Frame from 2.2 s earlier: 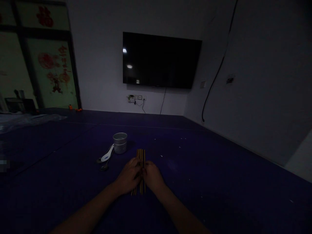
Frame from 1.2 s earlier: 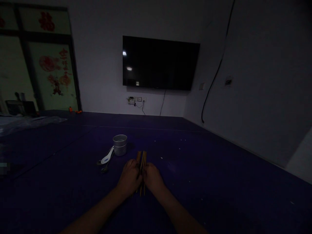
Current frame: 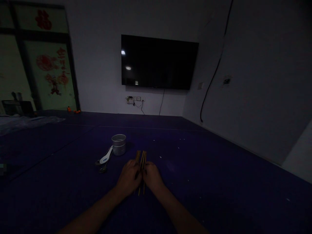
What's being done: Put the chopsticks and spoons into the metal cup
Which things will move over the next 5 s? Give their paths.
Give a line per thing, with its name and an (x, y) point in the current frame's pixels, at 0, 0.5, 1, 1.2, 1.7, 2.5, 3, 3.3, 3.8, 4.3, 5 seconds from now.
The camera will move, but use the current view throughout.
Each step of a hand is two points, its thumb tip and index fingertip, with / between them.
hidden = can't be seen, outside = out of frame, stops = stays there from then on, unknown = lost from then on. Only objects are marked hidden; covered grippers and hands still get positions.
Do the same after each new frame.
left hand: (139, 173)/(142, 174) (136, 170)/(135, 171) (136, 170)/(136, 169) (136, 170)/(136, 169) (135, 169)/(136, 166) (135, 170)/(139, 163) stops
right hand: (145, 171)/(138, 169) (143, 172)/(137, 173) (142, 173)/(135, 173) (143, 173)/(135, 171) (141, 171)/(133, 170) (139, 171)/(131, 171) (140, 170)/(134, 170) (140, 170)/(134, 169) stops

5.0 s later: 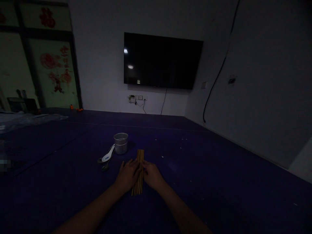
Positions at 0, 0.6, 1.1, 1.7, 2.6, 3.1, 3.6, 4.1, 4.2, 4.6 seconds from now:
left hand: (139, 169)/(141, 162) (139, 169)/(141, 162) (140, 168)/(141, 162) (139, 169)/(141, 162) (140, 169)/(141, 163) (137, 162)/(137, 162) (113, 154)/(109, 155) (111, 156)/(107, 157) stops
right hand: (144, 172)/(134, 166) (143, 171)/(133, 166) (143, 171)/(134, 169) (143, 171)/(135, 166) (143, 169)/(135, 165) (146, 168)/(136, 160) (156, 158)/(151, 154) (157, 162)/(152, 161) stops

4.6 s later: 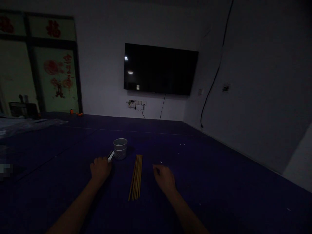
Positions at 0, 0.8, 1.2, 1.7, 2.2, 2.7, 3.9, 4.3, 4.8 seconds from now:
white ceramic soup spoon: (110, 157) (142, 158) (146, 164) (148, 163) (147, 168) (147, 171) (144, 173) stops
left hand: (110, 161)/(106, 162) (137, 166)/(135, 157) (144, 171)/(146, 165) (145, 172)/(148, 174) (139, 169)/(137, 167) (140, 173)/(139, 170) stops
right hand: (155, 168)/(151, 168) (143, 168)/(140, 177) (144, 170)/(140, 171) (146, 165)/(145, 170) unknown

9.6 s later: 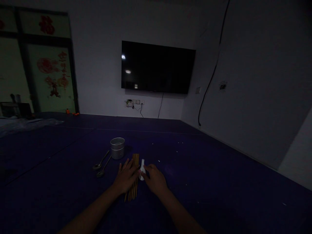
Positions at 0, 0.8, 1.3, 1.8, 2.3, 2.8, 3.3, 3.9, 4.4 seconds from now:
metal spoon: (101, 161) (101, 161) (101, 161) (102, 158) (101, 157) (134, 153) (145, 163) (151, 161) (146, 159)
right hand: (143, 173)/(142, 167) (143, 174)/(142, 167) (144, 172)/(143, 167) (145, 172)/(144, 166) (146, 173)/(144, 167) (144, 166)/(140, 164) (143, 171)/(137, 168) (152, 159)/(149, 167) (147, 162)/(145, 160)

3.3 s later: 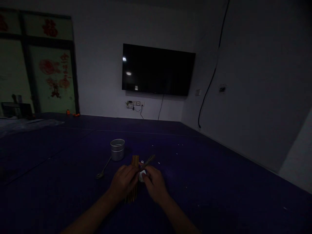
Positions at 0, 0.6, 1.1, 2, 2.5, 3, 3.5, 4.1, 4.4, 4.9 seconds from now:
metal spoon: (145, 165) (151, 162) (146, 160) (152, 162) (151, 168) (151, 169) (150, 169) (150, 165) stops
left hand: (137, 174)/(141, 171) (142, 179)/(142, 169) (138, 174)/(141, 174) (138, 174)/(142, 169) (138, 177)/(141, 170) (139, 176)/(141, 171) (139, 176)/(140, 170) (136, 178)/(139, 170) stops
right hand: (142, 173)/(137, 170) (152, 161)/(149, 169) (146, 164)/(145, 162) (150, 169)/(149, 172) (151, 175)/(151, 177) (150, 176)/(152, 178) (150, 174)/(151, 177) (145, 178)/(143, 168) (143, 180)/(141, 169) (147, 175)/(144, 166)

